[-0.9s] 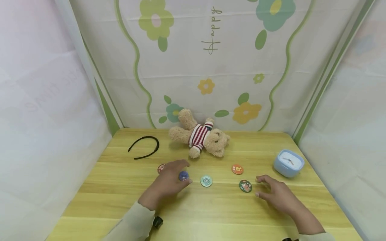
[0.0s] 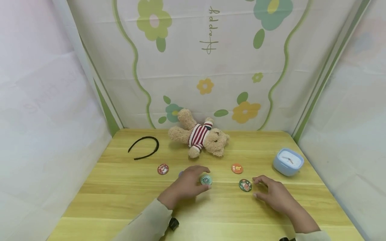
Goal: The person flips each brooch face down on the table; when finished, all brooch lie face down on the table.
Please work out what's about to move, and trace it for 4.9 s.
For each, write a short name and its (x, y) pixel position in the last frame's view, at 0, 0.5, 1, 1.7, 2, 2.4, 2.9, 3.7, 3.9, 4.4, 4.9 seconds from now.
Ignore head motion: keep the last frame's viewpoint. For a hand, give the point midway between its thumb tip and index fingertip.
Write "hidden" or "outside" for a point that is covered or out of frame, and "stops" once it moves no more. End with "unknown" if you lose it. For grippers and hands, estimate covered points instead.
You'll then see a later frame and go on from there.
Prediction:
left hand: (210, 180) (220, 180) (228, 183) (237, 186) (238, 186) (239, 187) (241, 188) (244, 189) (244, 190) (245, 189) (245, 185)

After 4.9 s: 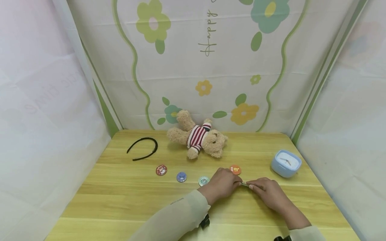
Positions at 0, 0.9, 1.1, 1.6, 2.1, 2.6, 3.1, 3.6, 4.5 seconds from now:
dark green round brooch: (245, 185) (246, 186) (246, 186) (251, 185) (254, 187) stops
left hand: (243, 186) (240, 186) (243, 184) (249, 185) (252, 186) (253, 188) (253, 188) (252, 186) (237, 172)
right hand: (249, 187) (249, 186) (250, 186) (254, 186) (258, 187) stops

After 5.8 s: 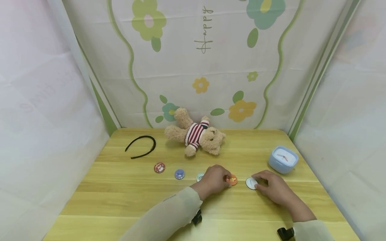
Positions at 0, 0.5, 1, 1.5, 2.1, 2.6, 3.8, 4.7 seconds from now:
left hand: (232, 184) (232, 185) (233, 185) (233, 184) (234, 177) (232, 177) (232, 182) (222, 178)
right hand: (254, 183) (238, 183) (235, 183) (235, 182) (236, 177) (236, 179) (235, 182) (236, 183)

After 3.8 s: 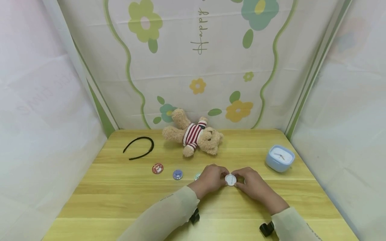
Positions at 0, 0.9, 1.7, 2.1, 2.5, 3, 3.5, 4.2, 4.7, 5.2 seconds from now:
mint green round brooch: (198, 178) hidden (201, 178) (206, 179) stops
left hand: (230, 181) (220, 177) (201, 182) (207, 183) (207, 183) (207, 183) (207, 183) (207, 176) stops
right hand: (233, 181) (233, 182) (233, 182) (233, 182) (231, 181) (212, 183) (209, 183) (210, 177) (209, 177) (209, 180)

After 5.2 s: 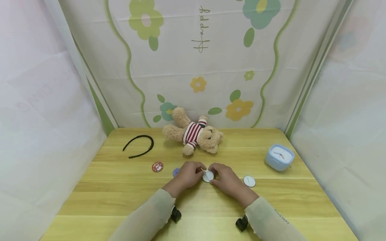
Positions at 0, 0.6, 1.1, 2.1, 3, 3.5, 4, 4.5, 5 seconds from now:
left hand: (206, 174) (206, 180) (206, 180) (177, 175) (181, 177) (181, 178) (182, 178) (182, 175) (180, 173)
right hand: (209, 179) (209, 181) (208, 181) (208, 181) (206, 179) (188, 179) (183, 179) (184, 176) (184, 174)

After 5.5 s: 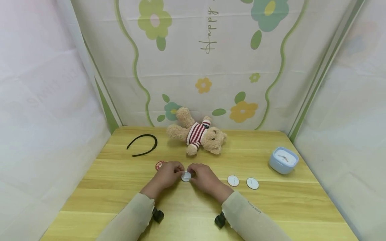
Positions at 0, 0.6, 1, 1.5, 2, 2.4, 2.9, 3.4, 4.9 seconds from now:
red round brooch: (160, 165) (160, 165) (160, 165) (160, 165) (161, 166) (161, 167) (164, 175) (167, 173) (170, 175)
left hand: (184, 174) (184, 178) (184, 178) (184, 178) (172, 168) (160, 169) (163, 179) (166, 177) (166, 178)
right hand: (188, 177) (188, 179) (188, 180) (189, 179) (189, 179) (190, 179) (189, 179) (187, 178) (170, 177)

